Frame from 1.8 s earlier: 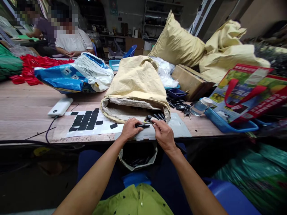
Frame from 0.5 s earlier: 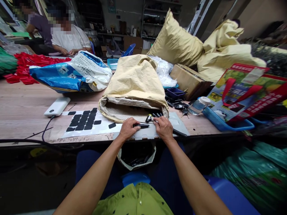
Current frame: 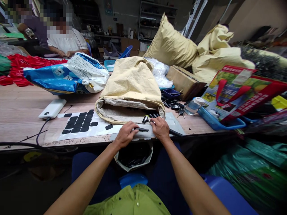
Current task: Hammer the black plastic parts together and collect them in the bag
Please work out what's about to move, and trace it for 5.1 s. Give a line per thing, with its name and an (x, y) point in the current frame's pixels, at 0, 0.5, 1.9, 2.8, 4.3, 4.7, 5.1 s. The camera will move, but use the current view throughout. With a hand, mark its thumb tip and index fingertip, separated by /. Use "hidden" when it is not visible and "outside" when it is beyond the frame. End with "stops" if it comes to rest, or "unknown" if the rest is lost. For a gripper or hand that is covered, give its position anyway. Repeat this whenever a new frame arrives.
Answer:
black plastic part: hidden hidden (138, 124) (139, 125) (139, 127) (139, 125) (136, 157)
left hand: (138, 130)/(140, 129) (134, 153)/(134, 152) (140, 126)/(139, 123) (140, 126)/(140, 124) (140, 129)/(139, 126) (138, 127)/(140, 123) (136, 158)/(138, 154)

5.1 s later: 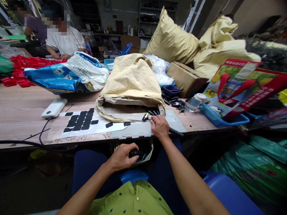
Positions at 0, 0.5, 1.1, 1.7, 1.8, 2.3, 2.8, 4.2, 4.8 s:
small hammer with black handle: (151, 119) (151, 120) (151, 120) (151, 120) (151, 120) (150, 119) (142, 122) (150, 118) (150, 118)
left hand: (136, 155)/(138, 152) (145, 117)/(146, 117) (147, 109)/(144, 107) (139, 125)/(140, 122) (139, 125)/(141, 121) (139, 124)/(139, 122) stops
right hand: (152, 120)/(151, 118) (152, 122)/(152, 119) (153, 122)/(151, 120) (153, 121)/(152, 119) (154, 120)/(152, 118) (152, 122)/(148, 118) (146, 123)/(142, 121) (152, 120)/(150, 117) (152, 120)/(150, 117)

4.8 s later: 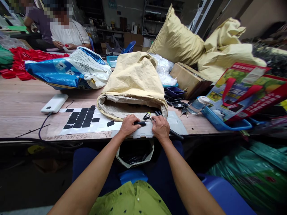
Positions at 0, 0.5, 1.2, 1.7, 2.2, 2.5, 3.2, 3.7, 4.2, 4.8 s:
black plastic part: (139, 123) (136, 149) hidden hidden hidden hidden hidden hidden hidden hidden
black plastic part: hidden hidden (159, 112) (143, 114) (140, 123) (139, 123) (140, 123) (140, 123) (140, 124) hidden
left hand: (140, 125)/(140, 123) (135, 151)/(136, 150) (155, 112)/(158, 113) (141, 116)/(141, 114) (139, 125)/(139, 122) (139, 125)/(138, 122) (138, 125)/(138, 121) (138, 124)/(138, 122) (138, 125)/(138, 123) (129, 151)/(129, 147)

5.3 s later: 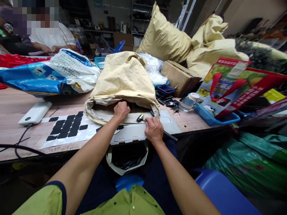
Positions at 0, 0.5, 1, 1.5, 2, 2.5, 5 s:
small hammer with black handle: (145, 120) (145, 120) (145, 120) (145, 120) (136, 127) (146, 119) (146, 120)
left hand: (128, 106)/(126, 107) (125, 112)/(123, 110) (132, 129)/(131, 126) (131, 128)/(132, 125) (131, 128)/(132, 126) (129, 130)/(131, 124) unknown
right hand: (147, 122)/(145, 119) (147, 123)/(146, 119) (147, 123)/(146, 120) (148, 123)/(144, 118) (141, 128)/(137, 124) (148, 121)/(145, 118) (147, 122)/(146, 119)

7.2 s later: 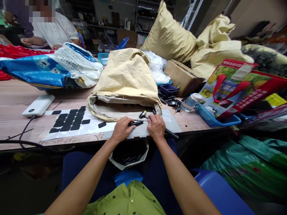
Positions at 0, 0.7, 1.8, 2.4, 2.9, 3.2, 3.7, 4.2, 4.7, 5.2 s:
black plastic part: (136, 123) (134, 123) (135, 123) (135, 123) (135, 123) (136, 144) hidden hidden hidden hidden
left hand: (135, 125)/(134, 123) (134, 126)/(134, 123) (133, 125)/(134, 122) (132, 125)/(134, 122) (133, 125)/(134, 122) (133, 144)/(135, 141) (131, 128)/(131, 128) (125, 106)/(123, 108) (135, 124)/(134, 123) (134, 124)/(135, 122)
right hand: (150, 119)/(149, 117) (148, 125)/(144, 120) (152, 119)/(149, 116) (151, 119)/(149, 116) (151, 119)/(149, 116) (151, 119)/(149, 116) (151, 119)/(150, 116) (151, 119)/(150, 116) (151, 119)/(150, 116) (151, 120)/(147, 116)

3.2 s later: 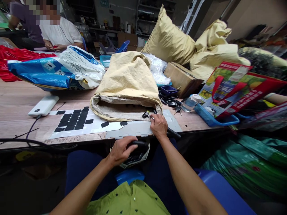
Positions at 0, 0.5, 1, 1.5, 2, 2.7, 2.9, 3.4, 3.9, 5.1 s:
small hammer with black handle: (151, 118) (151, 117) (151, 117) (151, 117) (149, 118) (145, 119) (152, 116) (160, 124) stops
left hand: (135, 143)/(137, 140) (133, 127)/(133, 128) (127, 107)/(125, 109) (136, 124)/(136, 123) (136, 124)/(137, 122) (135, 125)/(137, 121) (134, 125)/(136, 122) (134, 123)/(136, 121) stops
right hand: (152, 119)/(150, 116) (152, 119)/(151, 116) (153, 119)/(151, 117) (152, 119)/(151, 117) (152, 120)/(148, 116) (148, 121)/(144, 118) (154, 118)/(150, 115) (141, 123)/(141, 118) (137, 123)/(138, 120) (136, 124)/(137, 121)

